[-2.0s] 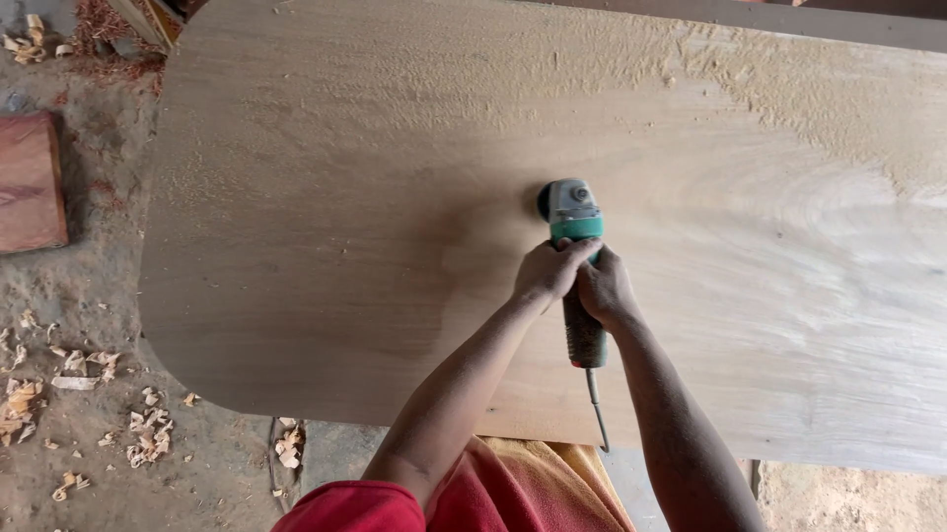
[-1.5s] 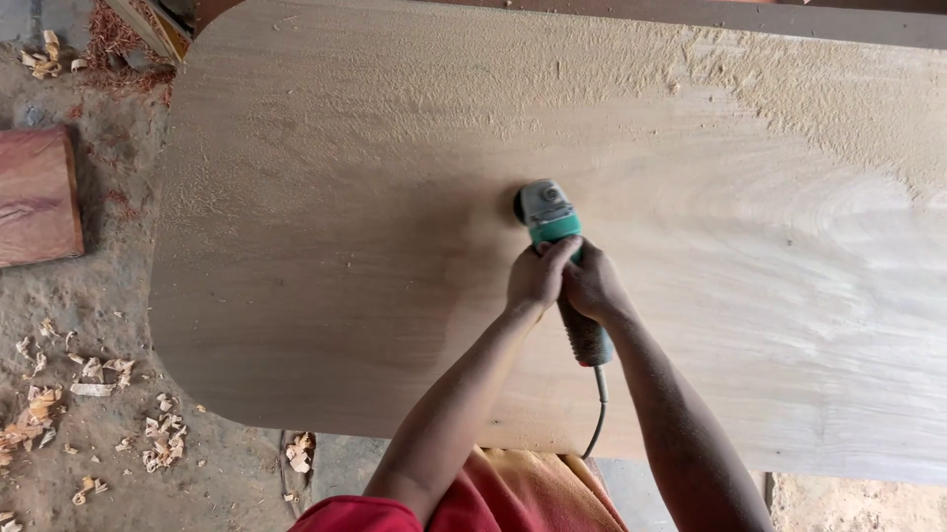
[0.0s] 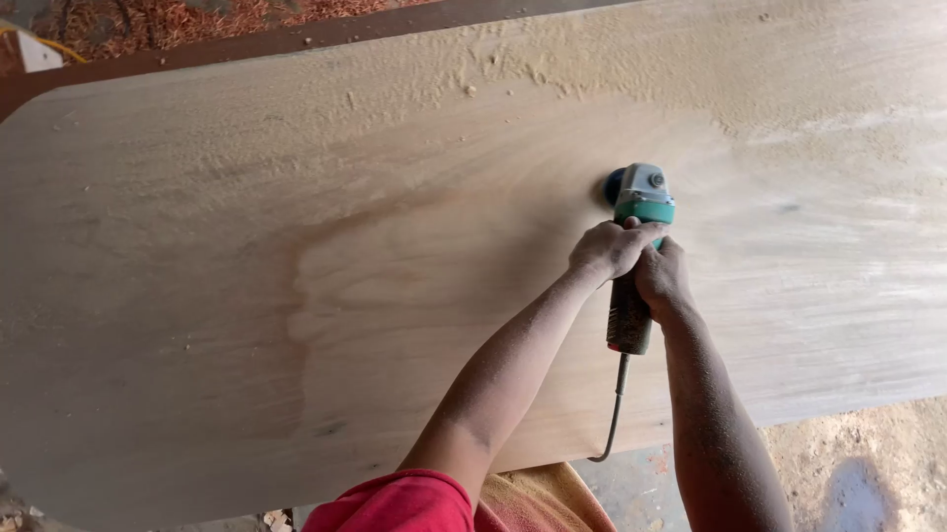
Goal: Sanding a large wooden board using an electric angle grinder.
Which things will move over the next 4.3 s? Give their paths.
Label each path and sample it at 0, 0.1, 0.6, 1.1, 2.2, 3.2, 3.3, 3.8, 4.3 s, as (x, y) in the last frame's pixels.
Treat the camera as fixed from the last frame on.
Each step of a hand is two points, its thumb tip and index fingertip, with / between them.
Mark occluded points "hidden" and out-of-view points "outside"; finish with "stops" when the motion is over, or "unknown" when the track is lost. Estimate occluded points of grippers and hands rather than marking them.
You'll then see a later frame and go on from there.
green and black angle grinder: (641, 228) (613, 229) (472, 246) (375, 256) (689, 228) (499, 222) (465, 224) (398, 238) (623, 210)
black power cord: (616, 412) (605, 414) (518, 416) (465, 414) (615, 411) (541, 405) (518, 404) (486, 411) (583, 405)
left hand: (664, 229)/(629, 246) (633, 228)/(606, 250) (486, 246)/(480, 266) (379, 248)/(387, 260) (716, 230)/(675, 244) (510, 220)/(498, 237) (474, 222)/(469, 236) (399, 233)/(404, 242) (642, 206)/(608, 219)
right hand: (633, 226)/(629, 240) (605, 232)/(602, 244) (464, 256)/(474, 259) (370, 268)/(384, 258) (684, 225)/(674, 242) (488, 228)/(496, 236) (453, 232)/(465, 236) (390, 250)/(409, 249) (613, 208)/(612, 224)

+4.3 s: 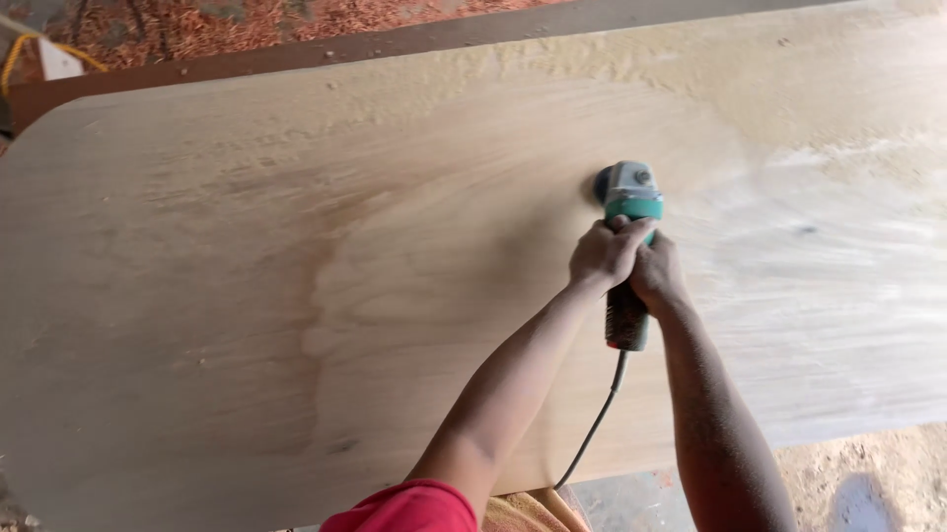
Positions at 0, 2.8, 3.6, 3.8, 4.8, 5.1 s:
green and black angle grinder: (632, 225) (507, 222) (363, 254) (438, 231) (547, 262) (438, 293)
black power cord: (598, 421) (422, 444) hidden hidden (368, 434) (359, 423)
left hand: (652, 221)/(615, 234) outside unknown
right hand: (623, 223)/(621, 239) (492, 203)/(503, 227) (337, 246)/(371, 262) (416, 218)/(435, 240) (534, 243)/(536, 266) (416, 285)/(430, 299)

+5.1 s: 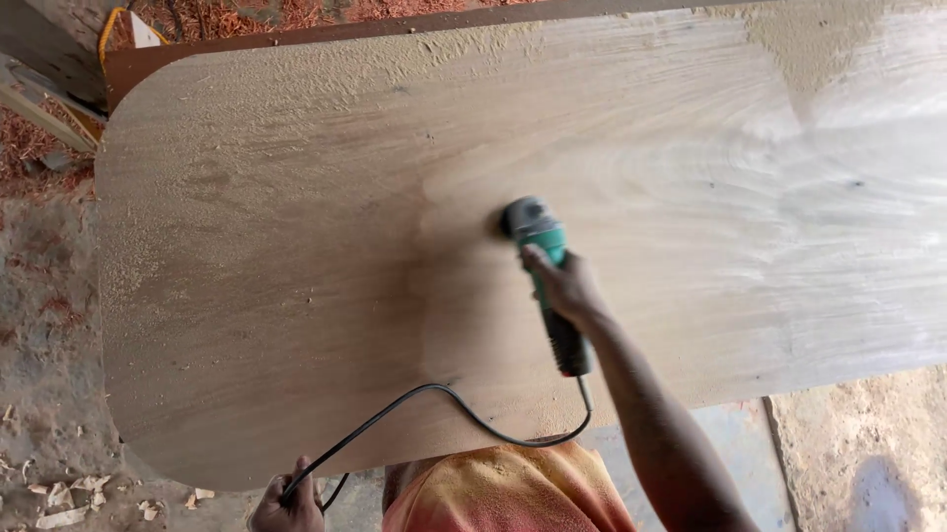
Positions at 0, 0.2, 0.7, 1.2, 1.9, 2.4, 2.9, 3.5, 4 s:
green and black angle grinder: (546, 259) (519, 271) (703, 258) (635, 277) (651, 275) (700, 276) (561, 300) (746, 294) (604, 307)
black power cord: (444, 389) (446, 384) (490, 378) (459, 378) (450, 409) (479, 381) (436, 388) (508, 395) (483, 379)
left hand: (304, 460)/(313, 488) (307, 452)/(313, 478) (339, 422)/(337, 450) (294, 436)/(305, 466) (259, 440)/(275, 476) (297, 410)/(306, 446) (255, 437)/(274, 470) (331, 431)/(340, 463) (324, 441)/(337, 476)
right hand: (529, 249)/(533, 266) (501, 263)/(515, 283) (697, 239)/(685, 262) (625, 261)/(619, 281) (641, 257)/(634, 277) (701, 257)/(687, 279) (544, 293)/(552, 309) (741, 273)/(721, 293) (590, 298)/(592, 311)

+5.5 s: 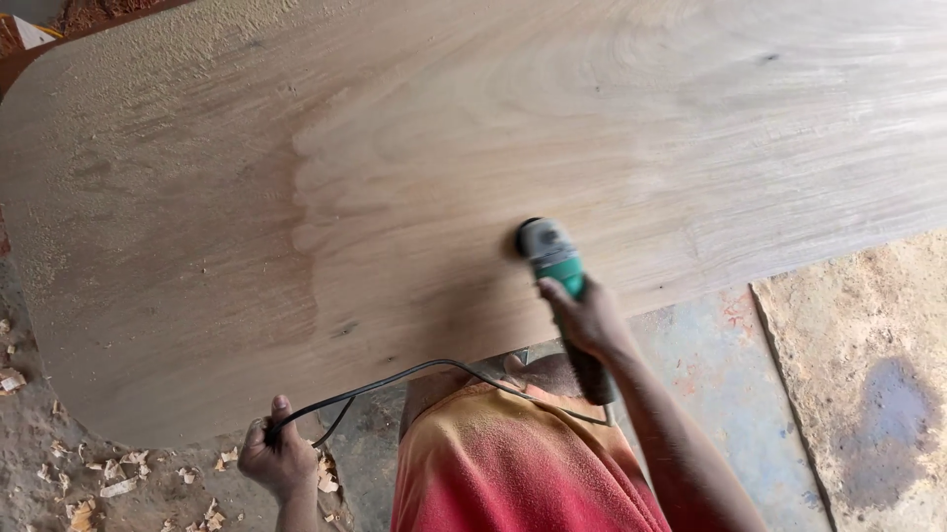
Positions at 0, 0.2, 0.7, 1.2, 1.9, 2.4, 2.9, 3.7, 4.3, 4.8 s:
green and black angle grinder: (561, 285) (541, 296) (723, 256) (652, 299) (648, 324) (495, 350) (471, 373) (417, 433) (545, 405) (699, 384)
black power cord: (444, 362) (451, 367) (495, 361) (502, 376) (461, 388) (375, 413) (375, 421) (374, 430) (417, 439) (446, 426)
left hand: (278, 400)/(290, 434) (281, 405)/(294, 438) (318, 398)/(325, 431) (332, 399)/(337, 430) (314, 423)/(318, 449) (233, 477)/(241, 499) (231, 477)/(238, 500) (250, 476)/(253, 497) (275, 472)/(275, 497) (297, 472)/(297, 496)
right hand: (546, 281)/(556, 291) (526, 296)/(546, 299) (711, 239)/(699, 260) (635, 295)/(638, 305) (640, 311)/(637, 324) (477, 345)/(493, 349) (450, 373)/(472, 373) (395, 446)/(423, 425) (528, 408)/(542, 407) (695, 371)/(685, 375)

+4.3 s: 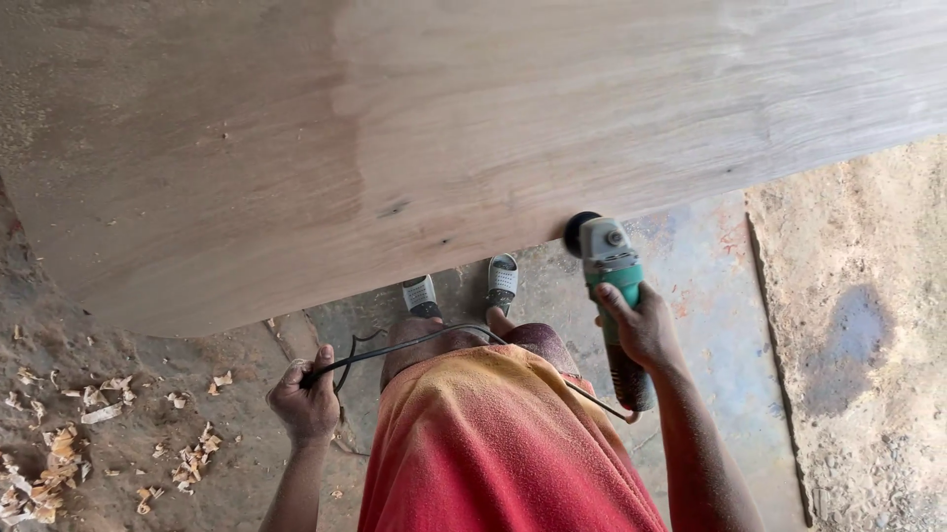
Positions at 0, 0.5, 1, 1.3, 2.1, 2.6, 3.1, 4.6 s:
green and black angle grinder: (616, 288) (779, 267) (614, 288) (533, 280) (243, 317) (197, 312) (198, 292) (335, 255)
black power cord: (471, 328) (502, 315) (425, 337) (390, 333) (244, 362) (241, 437) (227, 426) (330, 388)
left hand: (325, 350)/(323, 378) (350, 350)/(348, 376) (266, 418)/(258, 412) (268, 401)/(262, 408) (201, 415)/(217, 403) (190, 312)/(226, 304) (199, 295)/(232, 298) (334, 250)/(349, 259)
right hand: (601, 288)/(608, 294) (782, 248)/(757, 264) (607, 283)/(599, 290) (520, 279)/(522, 286) (214, 324)/(259, 318) (164, 327)/(208, 312) (158, 301)/(206, 300) (307, 253)/(339, 263)

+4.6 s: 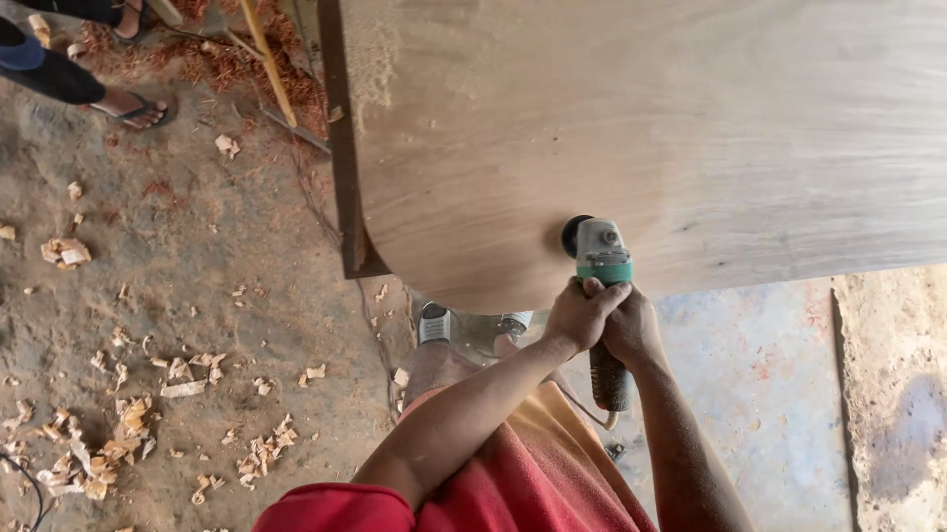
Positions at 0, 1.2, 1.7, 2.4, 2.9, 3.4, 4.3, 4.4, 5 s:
green and black angle grinder: (605, 287) (652, 281) (579, 293) (470, 289) (499, 296) (506, 302) (675, 286) (685, 280) (606, 289)
black power cord: (589, 412) (593, 410) (566, 430) hidden hidden (551, 435) (611, 396) (611, 394) (576, 420)
left hand: (623, 285)/(598, 290) (677, 287)/(643, 288) (598, 294)/(568, 300) (483, 288)/(475, 290) (516, 304)/(516, 308) (518, 305)/(510, 303) (699, 286)/(666, 291) (709, 284)/(675, 286) (627, 293)/(594, 294)
right hand: (591, 282)/(597, 294) (646, 268)/(636, 292) (565, 284)/(566, 301) (452, 291)/(473, 289) (482, 293)/(497, 302) (485, 310)/(505, 304) (660, 280)/(652, 291) (671, 275)/(660, 285) (592, 281)/(590, 293)

